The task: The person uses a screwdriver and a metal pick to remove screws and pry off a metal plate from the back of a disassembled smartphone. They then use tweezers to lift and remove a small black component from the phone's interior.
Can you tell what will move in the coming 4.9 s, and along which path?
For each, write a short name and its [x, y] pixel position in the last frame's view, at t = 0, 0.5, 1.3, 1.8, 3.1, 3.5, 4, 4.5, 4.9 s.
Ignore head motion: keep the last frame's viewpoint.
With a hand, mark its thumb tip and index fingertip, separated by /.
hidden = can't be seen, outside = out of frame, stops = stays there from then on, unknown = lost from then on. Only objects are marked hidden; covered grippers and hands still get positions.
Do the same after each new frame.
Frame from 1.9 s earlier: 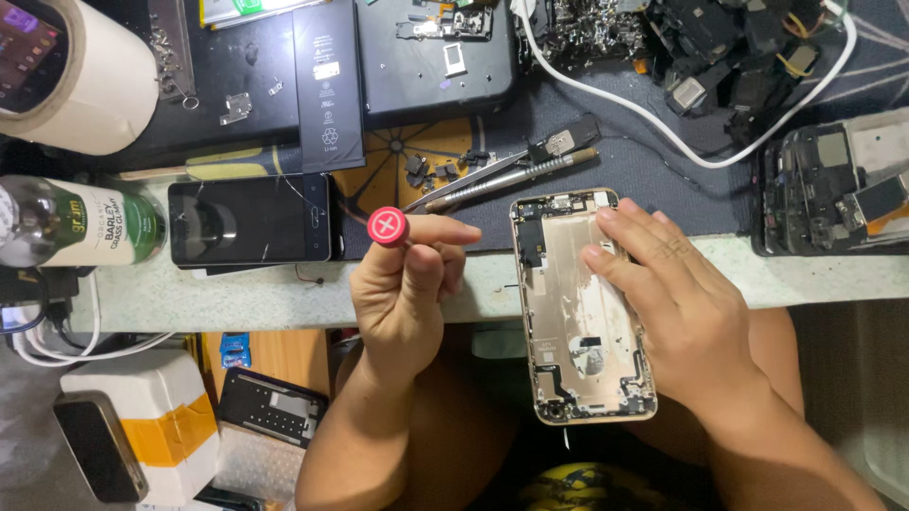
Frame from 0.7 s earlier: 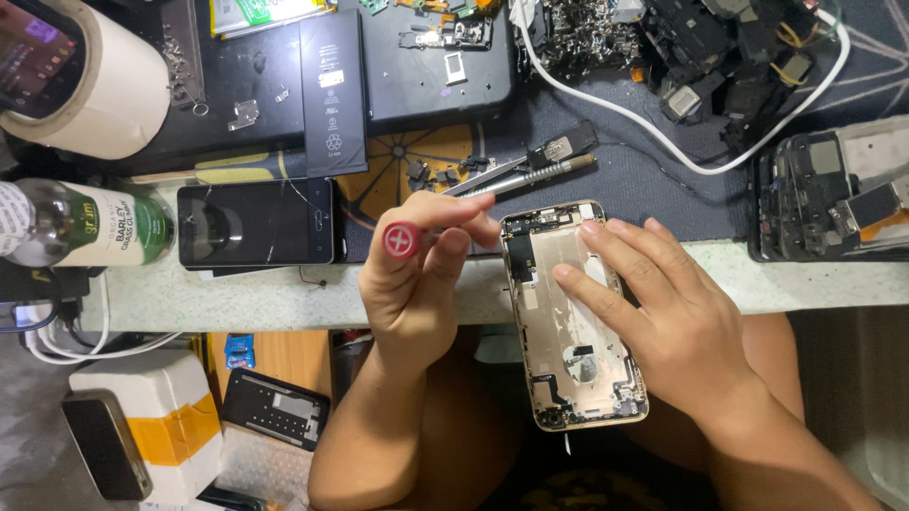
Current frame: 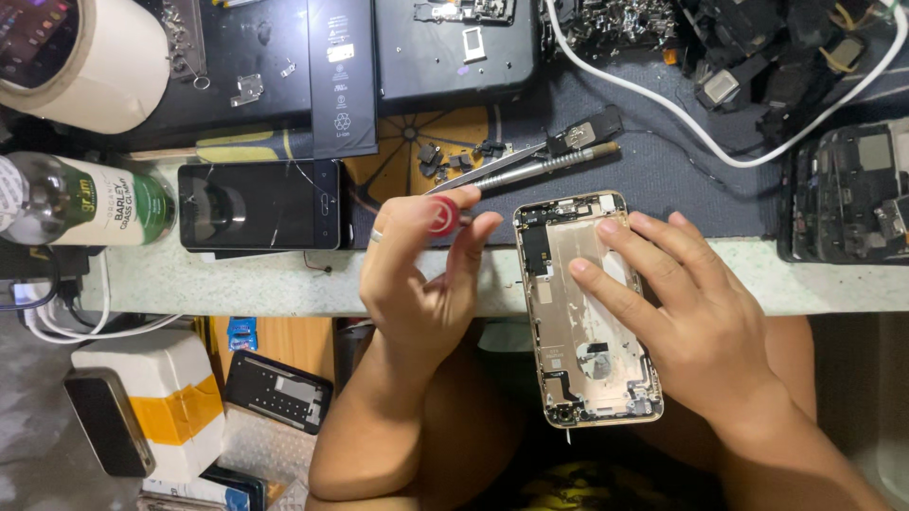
red-capped screwdriver: [452, 219] [461, 209] [449, 209] [450, 206] [454, 194] [472, 205] [463, 207] [459, 196] [458, 197]
gold phone back housing: [587, 309] [586, 308] [585, 311] [587, 315] [602, 330] [602, 331] [607, 335] [608, 331] [590, 324]
left hand: [492, 215]/[434, 194] [485, 219]/[431, 196] [472, 230]/[411, 184] [477, 230]/[408, 186] [478, 220]/[416, 162] [491, 217]/[444, 182] [478, 221]/[435, 184] [469, 220]/[431, 175] [467, 218]/[429, 173]
right hand: [614, 305]/[576, 259] [617, 304]/[576, 259] [614, 304]/[577, 262] [615, 306]/[577, 264] [607, 313]/[590, 270] [603, 317]/[589, 271] [608, 306]/[596, 270] [609, 318]/[610, 276] [599, 313]/[598, 278]

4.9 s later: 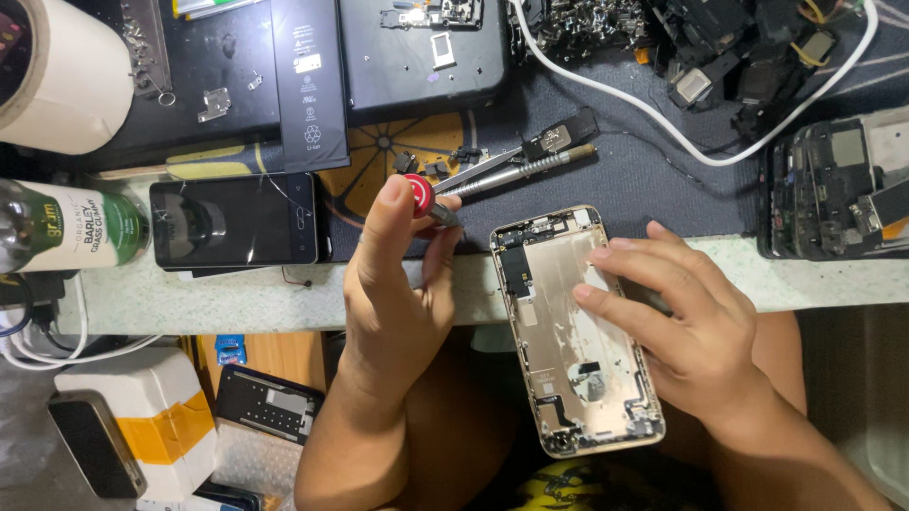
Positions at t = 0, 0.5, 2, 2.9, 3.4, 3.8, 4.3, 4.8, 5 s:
red-capped screwdriver: [433, 207] [441, 210] [437, 209] [434, 206] [422, 250] [488, 332] [502, 323] [521, 324] [531, 327]
gold phone back housing: [575, 329] [569, 328] [581, 337] [572, 339] [578, 341] [610, 383] [600, 383] stops
left hand: [446, 227]/[399, 187] [451, 227]/[410, 186] [453, 226]/[406, 187] [455, 227]/[405, 179] [452, 245]/[369, 244] [530, 298]/[466, 353] [526, 343]/[485, 349] [535, 353]/[506, 348] [541, 349]/[519, 348]
right hand: [584, 317]/[581, 282] [583, 317]/[575, 285] [583, 322]/[577, 283] [573, 311]/[570, 277] [576, 316]/[578, 279] [587, 331]/[597, 301] [599, 331]/[629, 308] [604, 328]/[629, 310] [601, 320]/[626, 308]

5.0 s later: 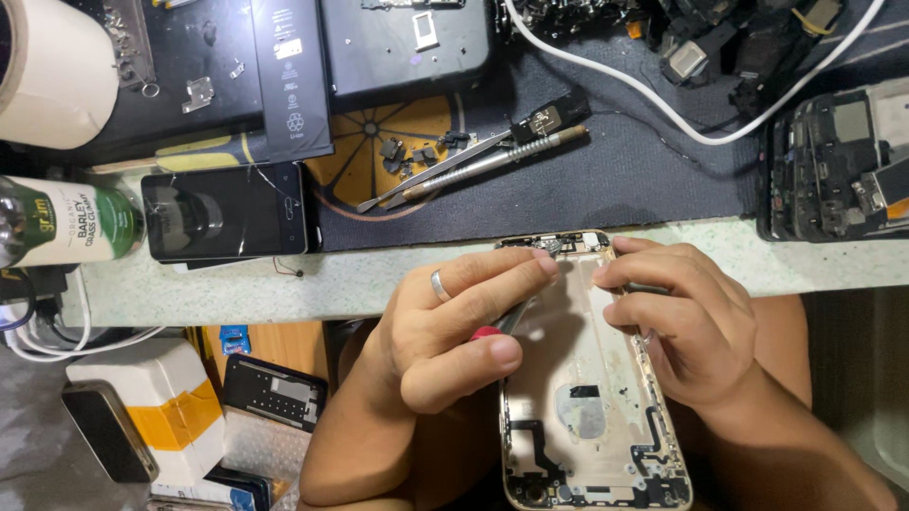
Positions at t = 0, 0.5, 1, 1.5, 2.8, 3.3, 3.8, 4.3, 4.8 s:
red-capped screwdriver: [516, 312] [521, 310] [563, 318] [578, 332] [590, 310] [590, 312] [591, 308] stops
gold phone back housing: [588, 372] [587, 369] [589, 369] [585, 367] [582, 348] [587, 353] [586, 350] [583, 354] [586, 357]
left hand: [528, 336]/[499, 333] [539, 329]/[512, 327] [572, 386]/[580, 383] [569, 417]/[616, 406] [578, 396]/[639, 403] [595, 402]/[627, 406] [605, 398]/[597, 399] [614, 398]/[628, 400] [613, 391]/[629, 397]
right hand: [595, 306]/[619, 293] [591, 315]/[619, 293] [598, 310]/[618, 295] [602, 314]/[616, 299] [620, 320]/[616, 291] [622, 318]/[616, 292] [615, 317]/[618, 288] [614, 322]/[616, 293] [623, 321]/[615, 296]

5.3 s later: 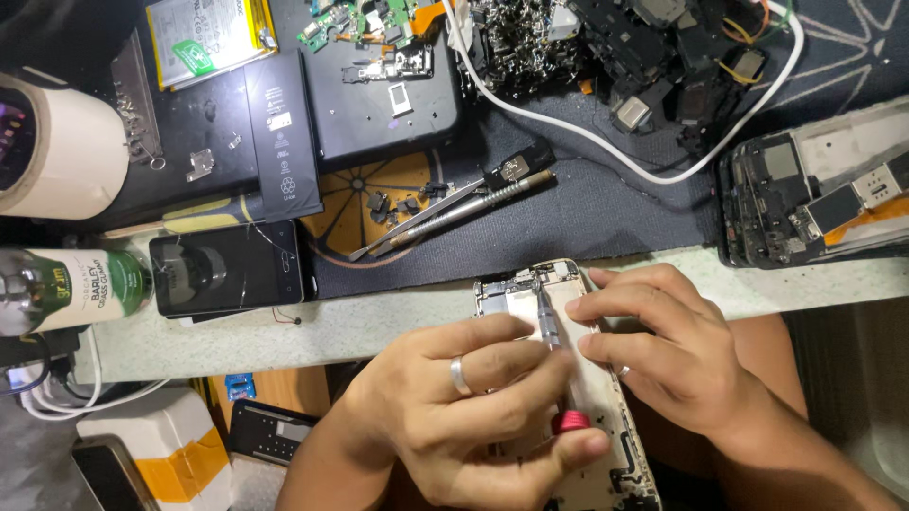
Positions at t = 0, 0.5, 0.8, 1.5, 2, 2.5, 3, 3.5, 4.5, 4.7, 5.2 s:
left hand: [558, 415]/[597, 439] [561, 437]/[585, 437] [564, 435]/[564, 436] [550, 415]/[568, 424] [579, 416]/[559, 370] [556, 415]/[526, 435] [554, 421]/[580, 413] [554, 430]/[560, 430] [571, 429]/[582, 427] [585, 425]/[567, 419] [557, 419]/[546, 403]

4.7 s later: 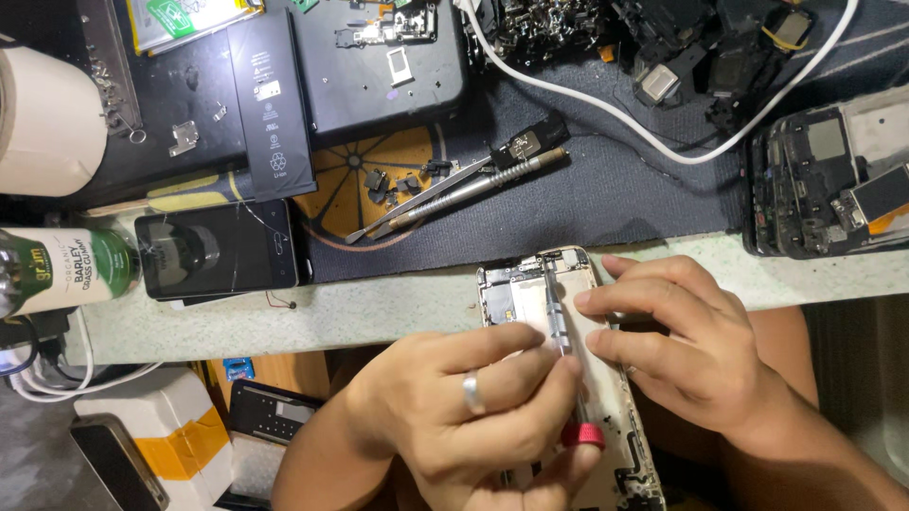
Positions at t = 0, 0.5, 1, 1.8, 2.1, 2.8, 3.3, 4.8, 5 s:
red-capped screwdriver: [565, 352] [561, 353] [550, 353] [460, 398] [394, 419] [444, 400] [462, 406] [328, 392] [330, 387]
gold phone back housing: [571, 383] [569, 383] [562, 383] [573, 381] [522, 300] [475, 259] [475, 259] [475, 259] [491, 287]
small metal bracket: hidden hidden hidden [497, 289] [438, 306] [510, 313] [524, 327] [402, 312] [400, 310]
left hand: [602, 428]/[584, 421] [571, 419]/[560, 403] [558, 416]/[548, 376] [476, 415]/[423, 425] [429, 435]/[371, 499] [462, 406]/[368, 490] [478, 412]/[387, 492] [334, 405]/[230, 458] [322, 406]/[217, 472]
right hand: [602, 357]/[595, 328] [602, 357]/[596, 329] [607, 358]/[588, 333] [602, 355]/[614, 333] [587, 317]/[567, 296] [528, 312]/[542, 280] [541, 301]/[545, 290] [470, 377]/[451, 329] [492, 360]/[465, 346]

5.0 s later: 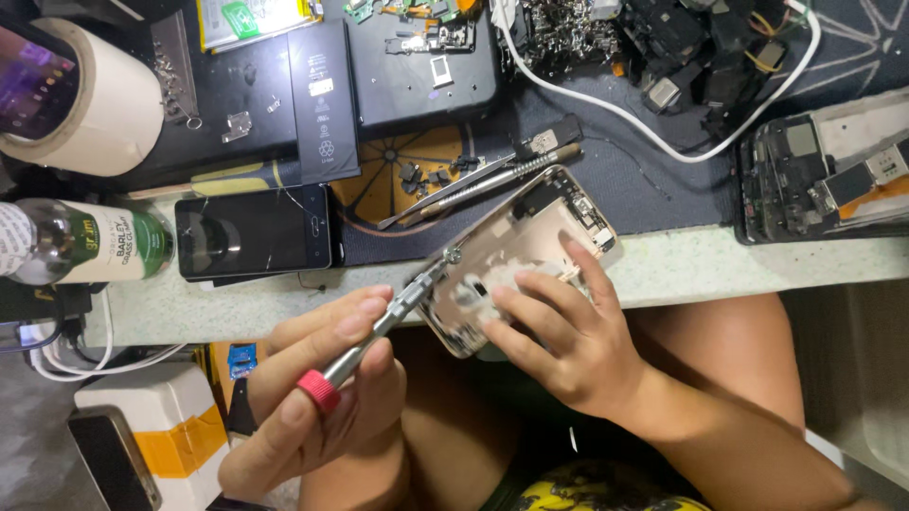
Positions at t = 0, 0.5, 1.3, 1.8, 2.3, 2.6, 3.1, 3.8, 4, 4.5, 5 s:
red-capped screwdriver: [386, 321] [440, 265] [452, 250] [464, 249] [470, 256] [464, 257] [491, 283] [517, 280] [520, 277] [544, 291] [545, 284]
gold phone back housing: [517, 261] [565, 311] [609, 305] [607, 317] [617, 315] [615, 317] stops
small metal bracket: [452, 255] [474, 236] [478, 228] hidden hidden hidden hidden hidden hidden hidden hidden
left hand: [378, 338]/[286, 385] [447, 266]/[408, 290] [465, 246]/[426, 250] [482, 239]/[462, 244] [481, 260]/[484, 252] [479, 247]/[472, 243] [504, 323]/[506, 289] [498, 318]/[520, 256] [510, 318]/[515, 291] [550, 322]/[548, 326] [547, 336]/[553, 329]
right hand: [510, 337]/[488, 319] [569, 352]/[587, 345] [633, 325]/[655, 308] [608, 337]/[653, 298] [642, 325]/[670, 303] [634, 329]/[666, 301] [640, 324]/[664, 303] [631, 335]/[657, 309] [628, 326]/[658, 310] [620, 330]/[656, 310] [620, 327]/[650, 311]

